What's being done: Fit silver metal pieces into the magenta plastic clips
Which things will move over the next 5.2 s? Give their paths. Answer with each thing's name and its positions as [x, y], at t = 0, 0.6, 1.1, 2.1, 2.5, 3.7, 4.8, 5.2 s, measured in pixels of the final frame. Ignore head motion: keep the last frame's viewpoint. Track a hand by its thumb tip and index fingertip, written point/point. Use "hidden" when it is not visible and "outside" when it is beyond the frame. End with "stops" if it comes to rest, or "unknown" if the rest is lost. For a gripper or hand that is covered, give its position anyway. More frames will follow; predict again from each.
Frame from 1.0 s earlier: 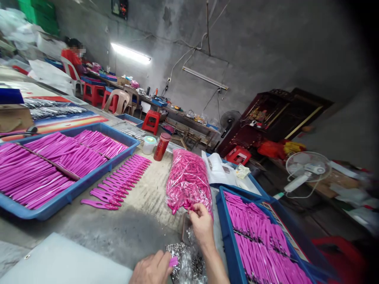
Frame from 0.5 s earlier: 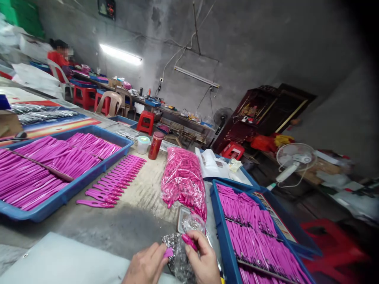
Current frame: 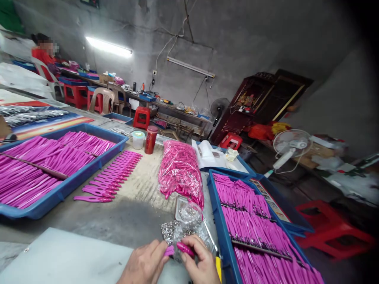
magenta plastic clip body: [169, 251] [170, 256] [169, 258] [170, 268] [170, 269] [171, 283] [173, 279] [173, 277]
glossy magenta clip tip: [185, 248] [184, 254] [181, 254] [180, 269] [180, 271] [180, 282] [180, 278] [181, 276]
left hand: [165, 255]/[170, 250] [165, 260]/[169, 256] [164, 261]/[168, 259] [167, 271]/[167, 273] [167, 273]/[168, 274] outside/[172, 283] [172, 283]/[174, 280] [174, 280]/[173, 281]
right hand: [184, 252]/[179, 247] [182, 257]/[177, 253] [181, 256]/[175, 256] [183, 258]/[191, 280] [183, 261]/[191, 283] outside outside [178, 283]/[173, 280]

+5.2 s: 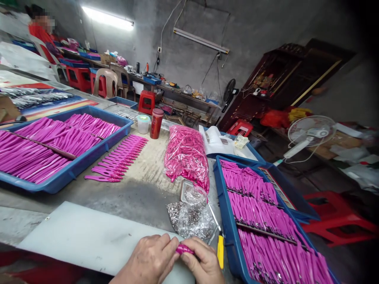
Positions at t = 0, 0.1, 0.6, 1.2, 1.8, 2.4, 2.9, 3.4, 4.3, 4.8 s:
magenta plastic clip body: [178, 249] [178, 250] [178, 249] [173, 240] stops
glossy magenta clip tip: [185, 249] [185, 249] [185, 248] [181, 240] [178, 238] [179, 239] [179, 239] [179, 239] [177, 242] [179, 240]
left hand: [178, 252]/[178, 252] [178, 252]/[177, 255] [177, 250]/[177, 251] [172, 240]/[173, 244] [170, 237]/[173, 239] [169, 239]/[171, 242] stops
right hand: [182, 255]/[177, 252] [182, 255]/[177, 253] [182, 253]/[177, 251] [196, 234]/[191, 232] [198, 219]/[193, 224] [197, 218]/[194, 223] [197, 217]/[194, 222] [197, 218]/[195, 227] [184, 236]/[181, 247] [199, 216]/[195, 224]

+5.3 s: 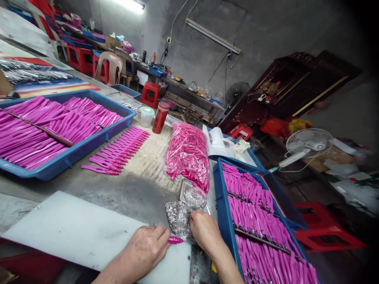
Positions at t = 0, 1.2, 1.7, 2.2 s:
right hand: [195, 217]/[191, 223] [180, 239]/[180, 253] [179, 237]/[177, 249] [176, 239]/[181, 249]

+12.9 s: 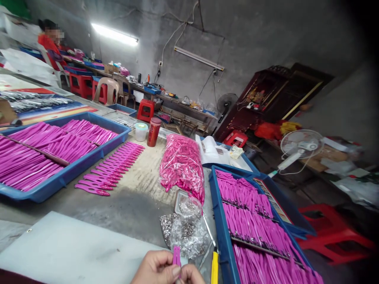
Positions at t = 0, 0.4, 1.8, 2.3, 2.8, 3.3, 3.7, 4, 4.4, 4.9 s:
magenta plastic clip body: hidden [175, 265] [174, 236] [173, 239] [175, 247] [176, 246] [174, 236] [166, 224] [164, 220] [165, 221]

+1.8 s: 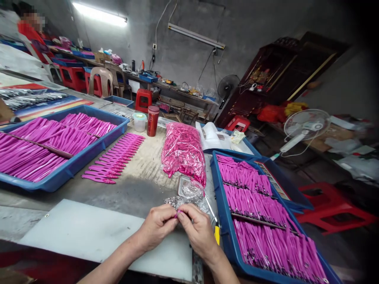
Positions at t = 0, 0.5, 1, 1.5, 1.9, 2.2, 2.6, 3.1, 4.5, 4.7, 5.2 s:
magenta plastic clip body: [177, 215] [176, 217] [178, 223] [180, 223] [177, 215] [170, 205] [168, 202] [168, 203] [175, 230] [175, 231] [176, 237]
glossy magenta clip tip: hidden hidden hidden hidden hidden hidden hidden [167, 174] [188, 228] [187, 228] [183, 238]
left hand: [179, 217]/[179, 229] [178, 219]/[177, 230] [180, 228]/[170, 241] [183, 227]/[183, 229] [175, 216]/[177, 213] [167, 207]/[171, 205] [164, 203]/[166, 205] [164, 204]/[167, 206] [170, 232]/[173, 230] [170, 233]/[174, 230] [172, 238]/[172, 235]
right hand: [179, 212]/[175, 217] [178, 214]/[174, 221] [180, 220]/[179, 229] [185, 216]/[184, 226] [180, 208]/[180, 218] [172, 198]/[173, 209] [175, 175]/[169, 176] [172, 176]/[168, 178] [186, 230]/[181, 228] [186, 232]/[180, 226] [185, 232]/[188, 249]

